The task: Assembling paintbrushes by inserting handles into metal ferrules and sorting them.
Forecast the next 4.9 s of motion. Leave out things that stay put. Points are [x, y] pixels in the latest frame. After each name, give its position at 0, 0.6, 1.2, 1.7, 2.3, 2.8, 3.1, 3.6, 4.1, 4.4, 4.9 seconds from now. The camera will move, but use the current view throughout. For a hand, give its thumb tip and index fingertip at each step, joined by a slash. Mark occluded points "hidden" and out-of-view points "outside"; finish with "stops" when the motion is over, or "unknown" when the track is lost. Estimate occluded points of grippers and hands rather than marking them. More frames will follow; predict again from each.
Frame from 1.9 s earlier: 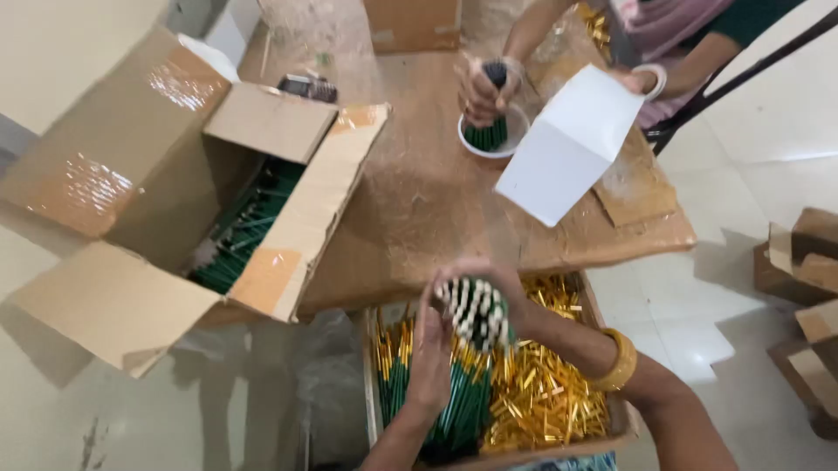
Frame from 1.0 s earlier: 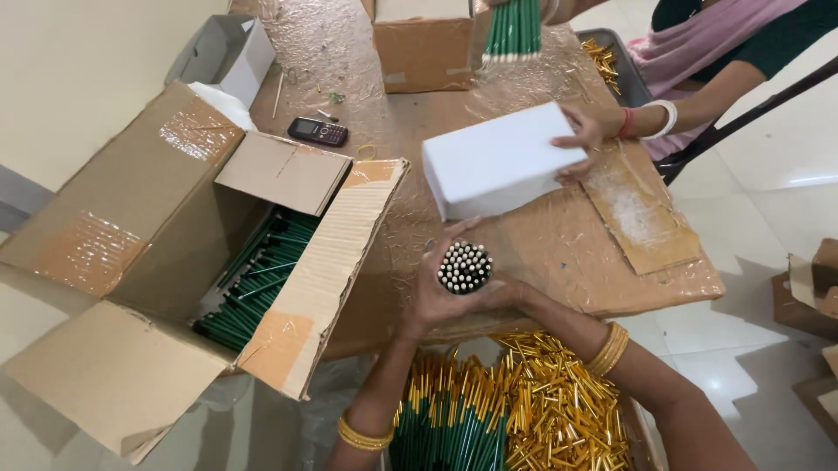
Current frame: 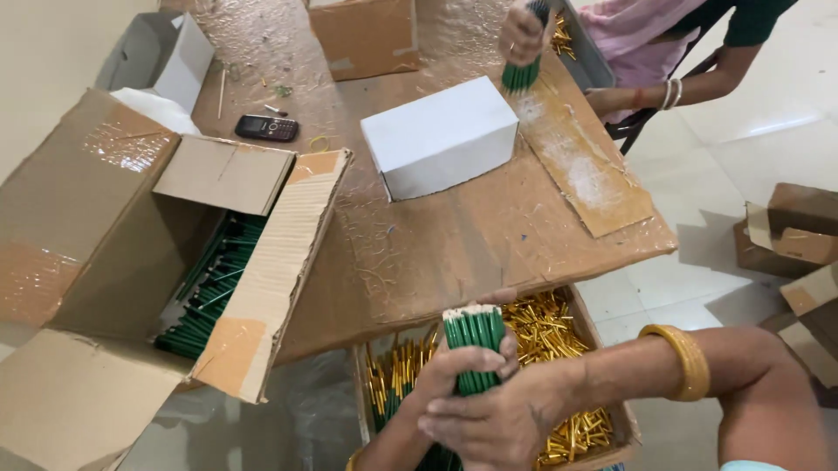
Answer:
bundle of green brush handles: [474, 351] [509, 223] [515, 192] [491, 108] [455, 116] [452, 120] [455, 119] [487, 93] [579, 59] [555, 82] [603, 126]
white cardboard box: [440, 137] [446, 135] [435, 99] [337, 66] [330, 67] [334, 70] [341, 65] [387, 70] [423, 108] [435, 135] [449, 134]
left hand: [491, 357]/[507, 294] [421, 161]/[364, 111] [403, 157]/[374, 119] [316, 142]/[315, 122] [308, 133]/[318, 119] [316, 154]/[326, 145] [331, 125]/[338, 123] [339, 121]/[344, 127] [397, 147]/[381, 154] [409, 205]/[398, 147] [419, 198]/[408, 142]
right hand: [463, 369]/[445, 337] [479, 210]/[493, 204] [491, 181]/[506, 178] [473, 82]/[493, 80] [430, 99]/[446, 95] [428, 103]/[443, 100] [430, 104]/[445, 100] [477, 57]/[491, 58] [573, 13]/[588, 18] [540, 48]/[555, 51] [586, 102]/[602, 101]

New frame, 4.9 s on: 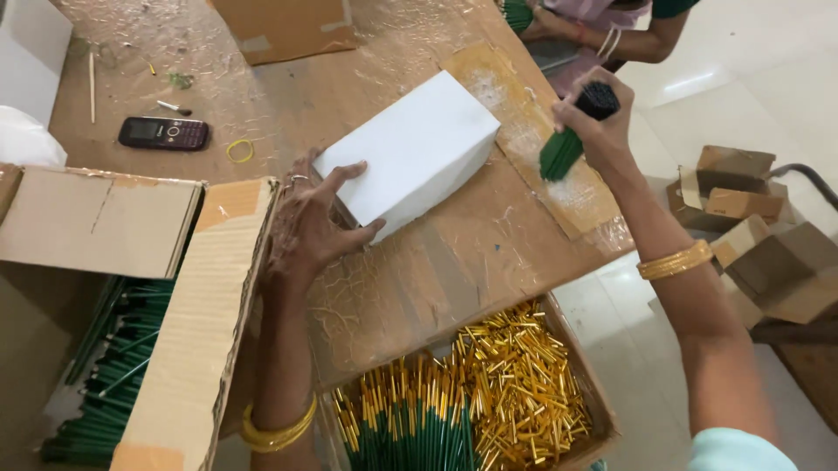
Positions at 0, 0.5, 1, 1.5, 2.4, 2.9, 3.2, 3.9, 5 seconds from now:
bundle of green brush handles: [577, 131] [550, 352] [446, 444] outside [406, 438] [417, 438] [414, 446] [408, 450] [394, 467]
white cardboard box: [407, 154] [373, 224] stops
green paintbrush with gold ferrule: hidden hidden hidden hidden hidden [464, 350] [461, 389] [466, 404] hidden
left hand: [380, 230]/[358, 165] [511, 416]/[530, 391] [469, 445]/[479, 429] outside [440, 452]/[429, 431] [452, 454]/[448, 438] [452, 454]/[443, 436] [441, 464]/[442, 447] [432, 466]/[421, 456]
right hand: [557, 103]/[575, 102] [529, 397]/[527, 390] outside outside [466, 326]/[451, 315] [465, 357]/[465, 354] [474, 362]/[470, 363] [479, 366]/[475, 371] [443, 320]/[436, 304]

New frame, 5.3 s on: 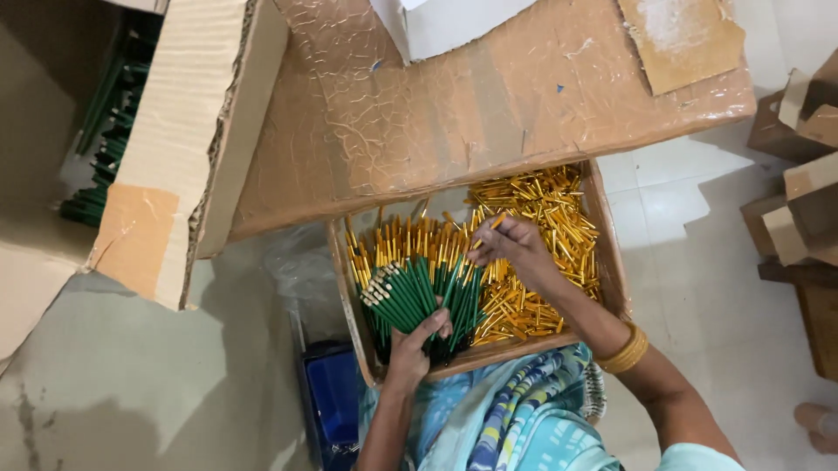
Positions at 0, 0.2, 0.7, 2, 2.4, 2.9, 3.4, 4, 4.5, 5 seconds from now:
bundle of green brush handles: [409, 304] [412, 305] [415, 309] [399, 309] [441, 328] [400, 331] [404, 305] [439, 324] [387, 320] [405, 307]
green paintbrush with gold ferrule: [469, 258] [470, 266] [476, 274] hidden hidden hidden hidden hidden hidden hidden
left hand: [441, 316]/[438, 301] [445, 316]/[443, 303] [453, 318]/[448, 305] [438, 322]/[435, 310] [455, 329]/[438, 317] [432, 341]/[423, 337] [441, 318]/[437, 306] [447, 328]/[438, 311] [422, 331]/[418, 324] [444, 319]/[441, 309]
right hand: [488, 232]/[480, 237] [486, 237]/[482, 245] [484, 256]/[483, 258] [483, 243]/[475, 252] [481, 266]/[480, 277] [471, 223]/[469, 227] [483, 235]/[476, 242] [468, 258]/[467, 270] [457, 204]/[460, 197] [475, 253]/[470, 256]

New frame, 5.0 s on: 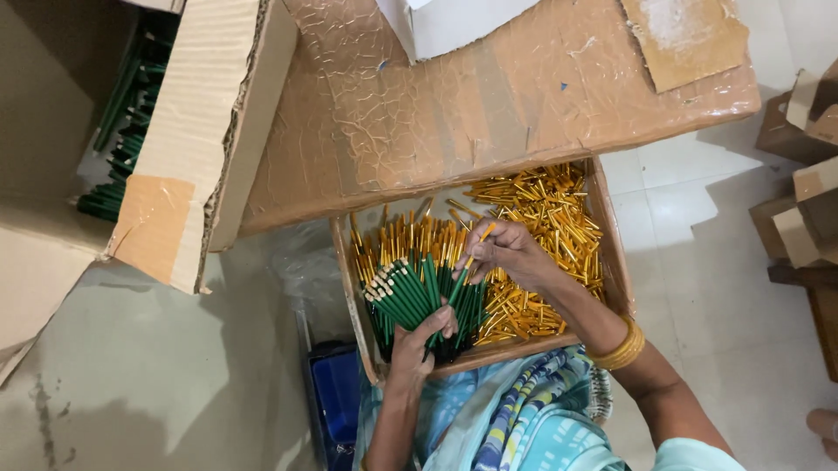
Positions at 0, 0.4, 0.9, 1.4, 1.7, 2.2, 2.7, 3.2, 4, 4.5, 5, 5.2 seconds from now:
bundle of green brush handles: [407, 301] [426, 316] [394, 302] [408, 298] [411, 301] [415, 315] [423, 313] [418, 297] [415, 304] [411, 318] [384, 326] [379, 322]
green paintbrush with gold ferrule: hidden hidden [473, 204] [467, 267] [461, 271] [468, 270] [480, 268] [472, 273] [471, 270] hidden hidden hidden
left hand: [446, 312]/[443, 302] [439, 315]/[429, 303] [431, 310]/[426, 297] [447, 309]/[443, 301] [451, 304]/[440, 296] [462, 305]/[453, 298] [472, 311]/[464, 294] [457, 305]/[464, 298] [464, 300]/[458, 292] [418, 322]/[403, 298] [416, 336]/[409, 332] [412, 329]/[403, 322]
right hand: [476, 246]/[471, 249] [449, 242]/[446, 245] [460, 216]/[457, 214] [478, 237]/[473, 243] [464, 267]/[454, 271] [489, 253]/[465, 249] [492, 260]/[481, 265] [502, 261]/[471, 253] [493, 260]/[494, 257] [619, 222]/[629, 205] [488, 199]/[486, 191] [488, 202]/[491, 198]

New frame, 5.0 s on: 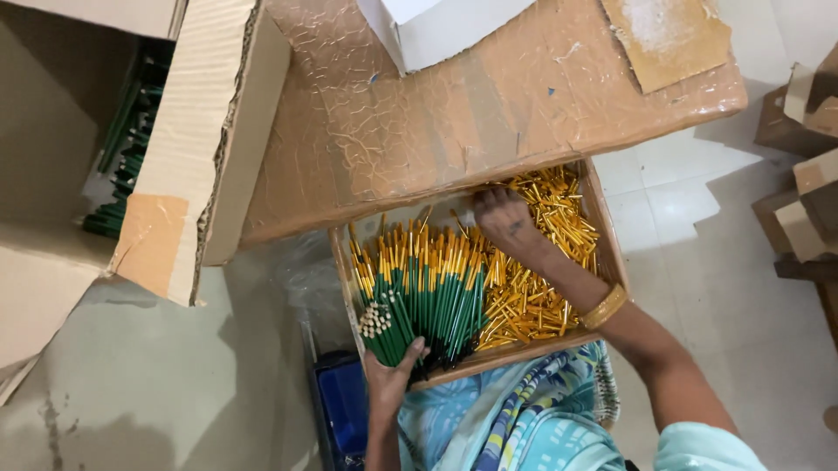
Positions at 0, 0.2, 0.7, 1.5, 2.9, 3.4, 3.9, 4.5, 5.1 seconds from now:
bundle of green brush handles: [386, 332] [381, 328] [406, 307] [434, 326] [426, 320] [411, 330] [409, 310] [429, 327] [405, 326]
left hand: [418, 342]/[412, 337] [413, 334]/[405, 327] [441, 320]/[440, 311] [460, 322]/[448, 311] [460, 316]/[451, 310] [438, 335]/[427, 333] [443, 317]/[442, 307] [453, 323]/[442, 312] [436, 337]/[431, 335]
right hand: [486, 204]/[484, 196] [485, 207]/[488, 203] [483, 246]/[477, 248] [484, 266]/[481, 270] [478, 263]/[479, 265] [471, 217]/[472, 216] [477, 238]/[471, 242] [479, 262]/[480, 265] [500, 213]/[482, 204]

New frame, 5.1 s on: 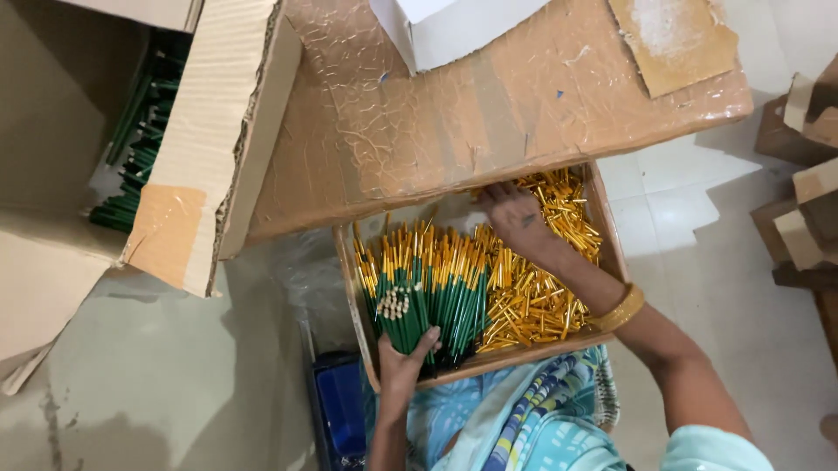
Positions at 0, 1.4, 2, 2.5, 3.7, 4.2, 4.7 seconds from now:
bundle of green brush handles: [403, 319] [398, 319] [417, 301] [418, 301] [402, 300] [424, 294] [431, 313]
left hand: [434, 330]/[429, 328] [428, 325]/[424, 322] [450, 309]/[450, 302] [452, 311]/[454, 305] [437, 308]/[428, 294] [453, 304]/[452, 292] [438, 320]/[427, 300]
right hand: [498, 206]/[480, 197] [495, 202]/[482, 182] [485, 241]/[484, 242] [491, 250]/[491, 250] [479, 198]/[468, 194] [490, 231]/[486, 238] [456, 245]/[458, 243]

